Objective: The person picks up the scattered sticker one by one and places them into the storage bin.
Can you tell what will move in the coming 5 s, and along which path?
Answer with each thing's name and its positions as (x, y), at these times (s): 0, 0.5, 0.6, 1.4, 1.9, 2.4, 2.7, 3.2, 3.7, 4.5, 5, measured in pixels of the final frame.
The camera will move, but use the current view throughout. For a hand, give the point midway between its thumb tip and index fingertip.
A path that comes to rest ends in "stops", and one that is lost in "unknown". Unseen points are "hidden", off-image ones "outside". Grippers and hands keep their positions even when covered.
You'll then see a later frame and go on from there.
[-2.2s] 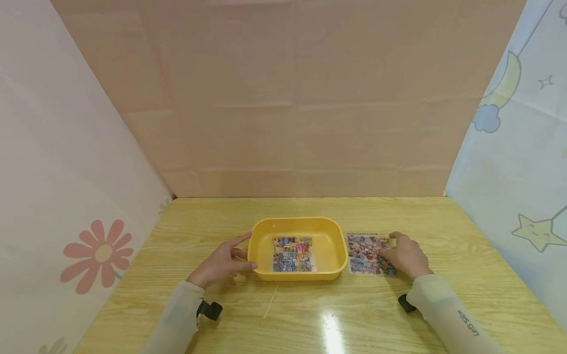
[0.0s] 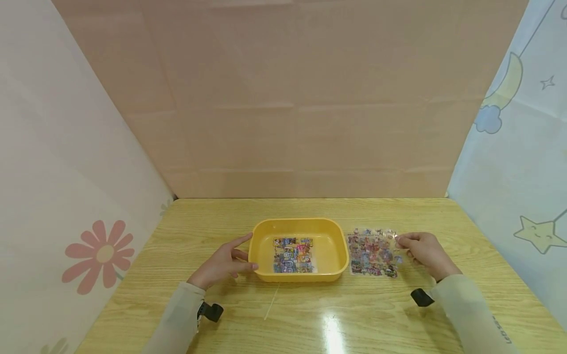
clear sticker sheet with small cartoon figures: (374, 248) (372, 242) (370, 241) (350, 234) (330, 234) (315, 237) (307, 240) (298, 246) (295, 250) stops
right hand: (405, 241) (401, 234) (399, 233) (376, 228) (356, 225) (339, 228) (331, 230) (321, 235) (317, 238) (320, 242) (321, 241)

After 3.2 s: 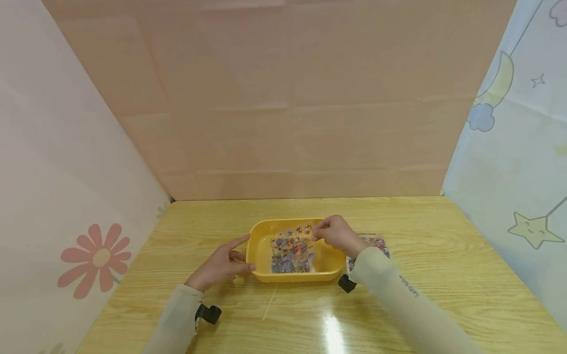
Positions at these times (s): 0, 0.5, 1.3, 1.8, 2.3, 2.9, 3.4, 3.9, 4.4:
right hand: (318, 234) (314, 238) (317, 241) (318, 240) (317, 246) (317, 245) (314, 243) (337, 223) (364, 230)

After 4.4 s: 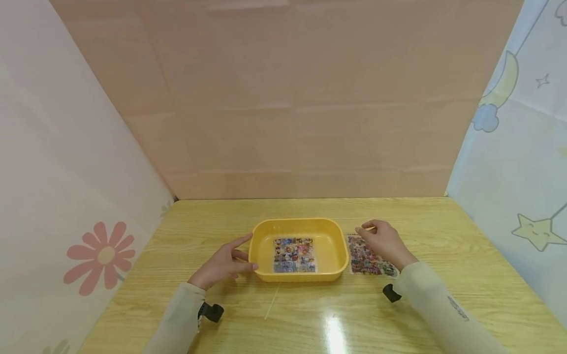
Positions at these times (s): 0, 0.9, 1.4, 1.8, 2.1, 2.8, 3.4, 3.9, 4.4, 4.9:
clear sticker sheet with pink cartoon pictures: (369, 257) (369, 257) (372, 255) (374, 258) (373, 259) (371, 256) (372, 247) (370, 238) (369, 233) (370, 229)
right hand: (365, 231) (389, 246) (387, 247) (388, 248) (388, 249) (396, 248) (398, 240) (397, 233) (395, 228) (395, 223)

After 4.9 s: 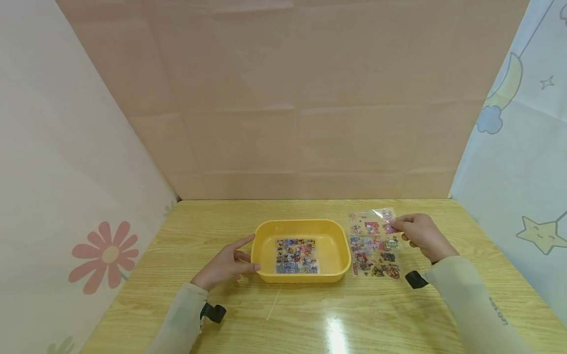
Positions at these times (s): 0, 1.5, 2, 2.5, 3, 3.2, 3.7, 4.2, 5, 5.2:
clear sticker sheet with pink cartoon pictures: (372, 229) (350, 226) (338, 229) (326, 232) (311, 239) (305, 242) (300, 248) (298, 252) stops
right hand: (398, 224) (373, 219) (362, 219) (349, 222) (333, 227) (328, 230) (323, 234) (320, 244) stops

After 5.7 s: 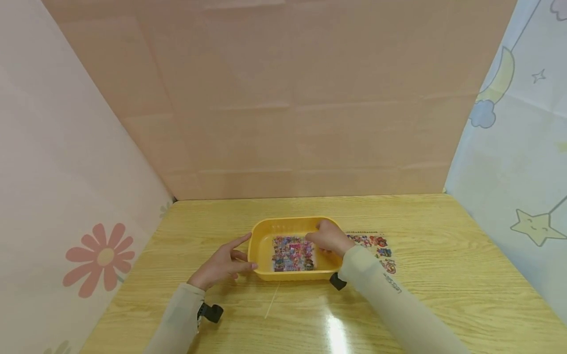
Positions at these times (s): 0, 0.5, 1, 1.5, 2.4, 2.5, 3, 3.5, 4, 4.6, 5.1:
right hand: (315, 232) (333, 216) (363, 227) (379, 241) (383, 245) (383, 246) (383, 246) (383, 247) (389, 243) (401, 236) (404, 230)

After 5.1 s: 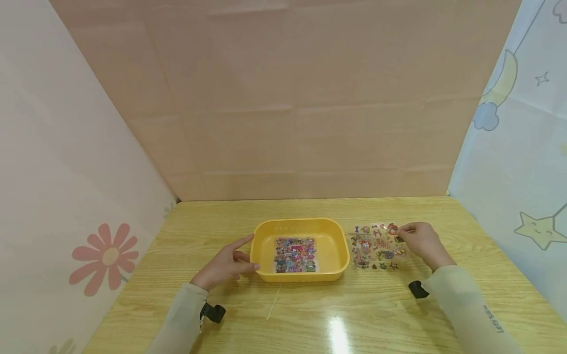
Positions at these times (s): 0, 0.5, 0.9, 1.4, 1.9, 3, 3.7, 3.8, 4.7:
clear sticker sheet with red-haired cartoon characters: (375, 243) (374, 238) (372, 234) (361, 229) (344, 228) (325, 229) (308, 234) (305, 235) (296, 245)
right hand: (406, 232) (404, 230) (399, 226) (386, 220) (369, 218) (347, 217) (332, 220) (329, 221) (318, 237)

